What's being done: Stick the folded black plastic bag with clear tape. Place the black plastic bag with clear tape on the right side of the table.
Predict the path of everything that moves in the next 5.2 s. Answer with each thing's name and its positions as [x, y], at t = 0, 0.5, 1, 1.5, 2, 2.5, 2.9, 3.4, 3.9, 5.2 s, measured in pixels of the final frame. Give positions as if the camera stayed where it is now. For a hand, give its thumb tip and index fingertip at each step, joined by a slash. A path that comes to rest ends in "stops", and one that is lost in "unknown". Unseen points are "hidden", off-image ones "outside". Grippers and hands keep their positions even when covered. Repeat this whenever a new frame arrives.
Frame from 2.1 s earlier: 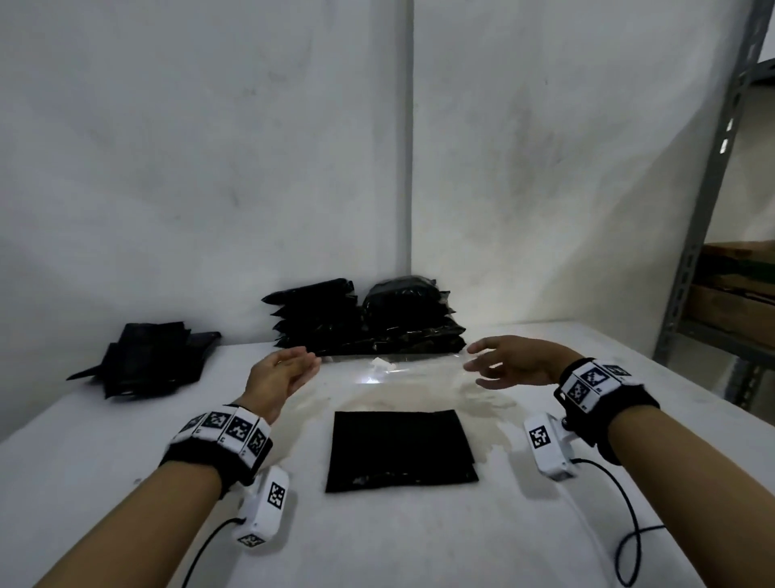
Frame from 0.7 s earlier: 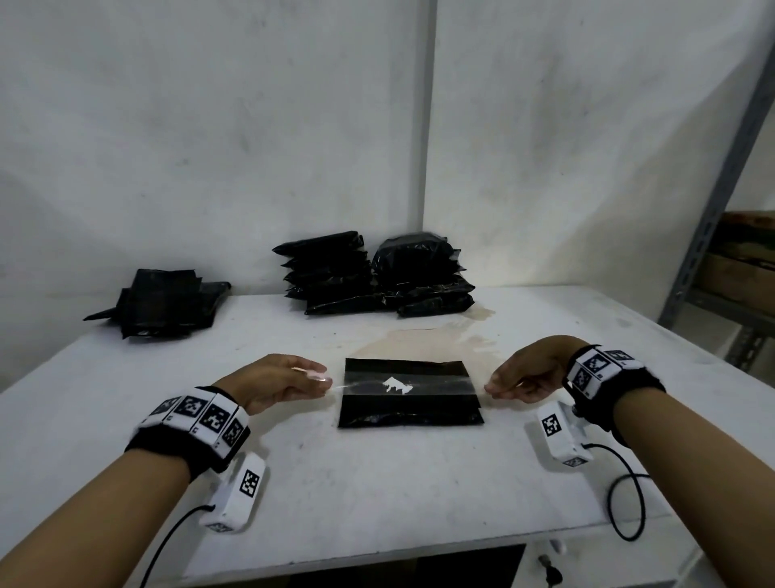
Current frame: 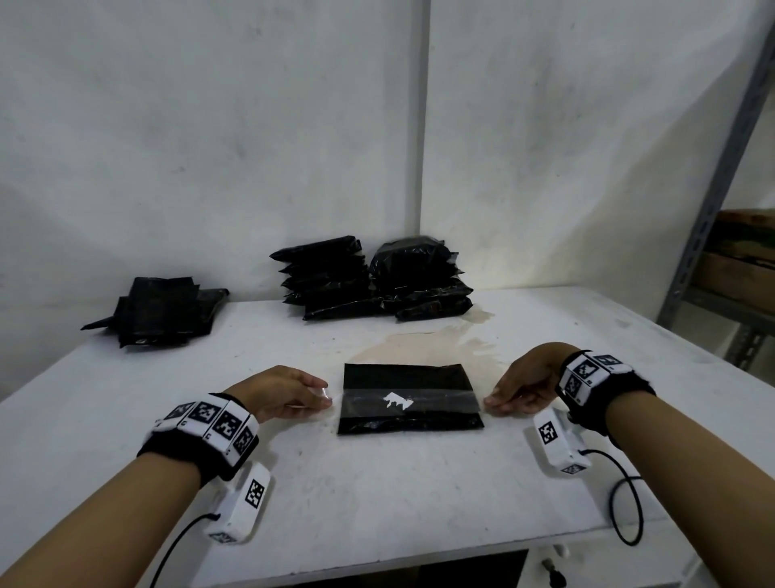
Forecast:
black plastic bag: [409, 399] [409, 399] [409, 399] [404, 393] [383, 364] [379, 338] [375, 335] [372, 343] [354, 361] [336, 352]
strip of clear tape: [408, 401] [408, 407] [406, 405] [404, 403] [381, 364] [378, 347] [375, 343] [373, 351] [360, 368] [342, 360]
left hand: [325, 406]/[328, 389] [328, 418]/[329, 398] [353, 411]/[337, 408] [343, 407]/[338, 400] [318, 375]/[322, 372] [292, 348]/[284, 348] [306, 353]/[312, 362] [322, 366]/[327, 368] [330, 360]/[335, 367] [312, 349]/[316, 350]
right hand: [493, 412]/[491, 412] [489, 418]/[491, 417] [467, 409]/[496, 403] [464, 411]/[475, 402] [423, 360]/[416, 367] [418, 340]/[412, 344] [415, 336]/[409, 340] [409, 344]/[405, 349] [404, 342]/[398, 353] [411, 311]/[401, 332]

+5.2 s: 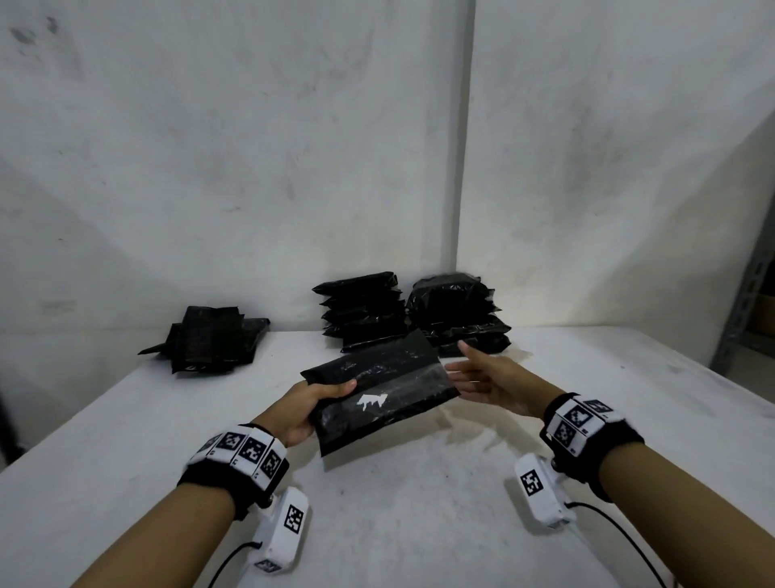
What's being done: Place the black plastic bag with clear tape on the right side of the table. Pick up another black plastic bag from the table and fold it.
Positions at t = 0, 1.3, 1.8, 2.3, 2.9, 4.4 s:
black plastic bag: [380, 389] [333, 309] [353, 276] [357, 277] stops
strip of clear tape: [385, 398] [332, 307] [351, 274] [353, 269] hidden hidden
black plastic bag: [208, 337] [208, 337] [208, 337] [208, 337] [209, 331] [353, 349]
left hand: [358, 385]/[359, 385] [276, 312]/[295, 320] [327, 356]/[317, 336] [355, 317]/[330, 279] [218, 355]/[188, 339] [376, 333]/[357, 318]
right hand: [454, 350]/[443, 371] [374, 297]/[366, 296] [378, 253]/[380, 262] [358, 277]/[358, 276] [261, 343]/[254, 331] [327, 272]/[338, 279]

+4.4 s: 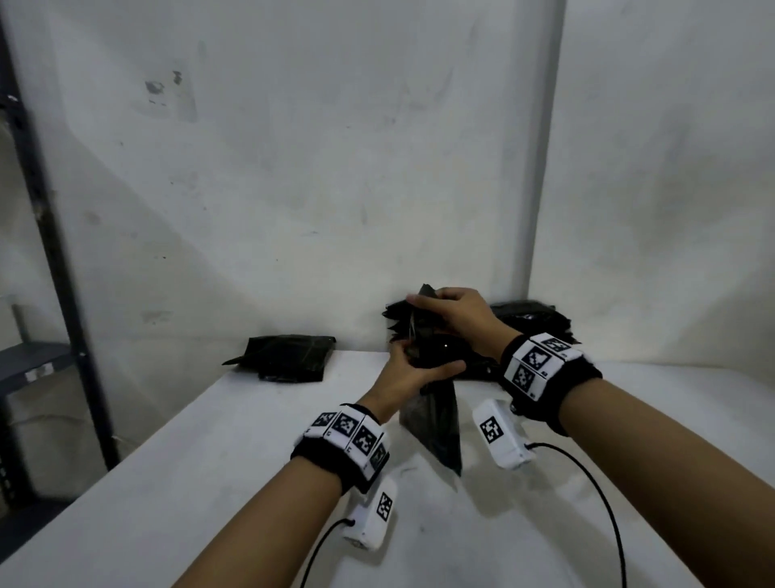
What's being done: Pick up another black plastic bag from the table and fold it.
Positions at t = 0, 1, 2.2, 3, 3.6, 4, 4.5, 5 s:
black plastic bag: [431, 378] [499, 406] [520, 441] [511, 456] [510, 462] [513, 467] [519, 495] [518, 494]
left hand: [459, 365]/[436, 347] [477, 392]/[480, 398] [467, 429]/[470, 419] [459, 391]/[460, 391] [453, 391]/[453, 389] [444, 403]/[450, 404] [462, 481]/[456, 459] [471, 496]/[460, 471]
right hand: [412, 300]/[421, 307] [531, 387]/[528, 383] [543, 405]/[533, 424] [543, 404]/[536, 409] [554, 401]/[548, 397] [572, 405]/[557, 411] [574, 487]/[565, 476] [575, 508]/[567, 497]

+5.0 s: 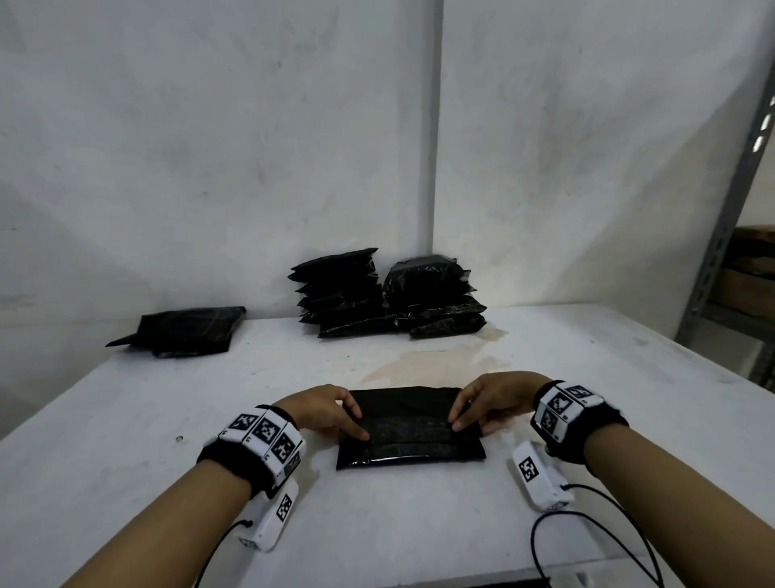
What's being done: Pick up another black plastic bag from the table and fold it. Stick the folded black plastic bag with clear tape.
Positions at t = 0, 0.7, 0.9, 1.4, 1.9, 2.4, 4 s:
black plastic bag: [409, 427] [413, 427] [413, 428] [410, 429] [412, 433] [450, 424] [530, 389]
left hand: [367, 436]/[359, 416] [402, 444]/[416, 427] [402, 444]/[416, 426] [398, 436]/[394, 405] [410, 441]/[413, 405] [453, 451]/[466, 412] [519, 417]/[533, 392]
right hand: [457, 430]/[452, 423] [456, 390]/[455, 390] [463, 395]/[467, 392] [426, 433]/[420, 417] [426, 433]/[421, 418] [466, 418]/[464, 405] [667, 383]/[688, 381]

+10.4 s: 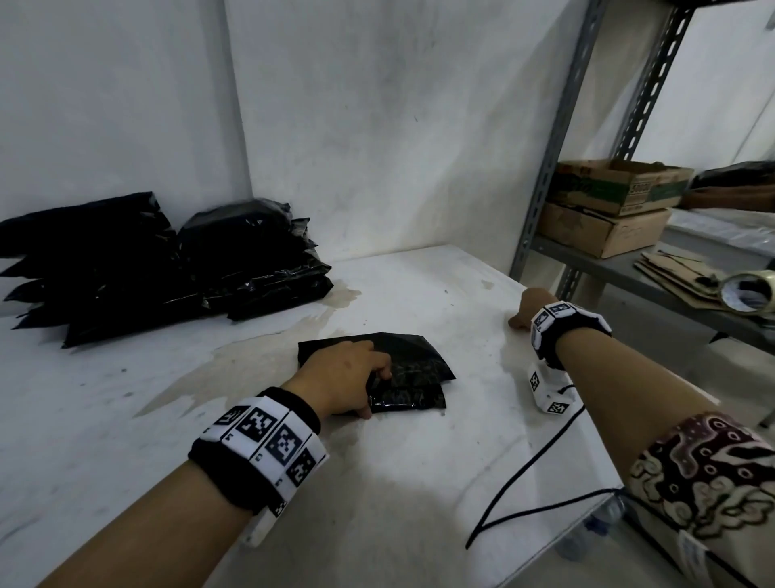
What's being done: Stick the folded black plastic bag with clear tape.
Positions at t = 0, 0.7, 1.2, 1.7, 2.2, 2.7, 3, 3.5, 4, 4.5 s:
right hand: [513, 319]/[525, 310] [516, 302]/[526, 303] [521, 319]/[531, 308] [507, 312]/[522, 314] [522, 314]/[531, 302] [523, 324]/[535, 312] [513, 320]/[527, 313] [505, 313]/[526, 309] [517, 312]/[535, 312] [520, 328]/[536, 315]

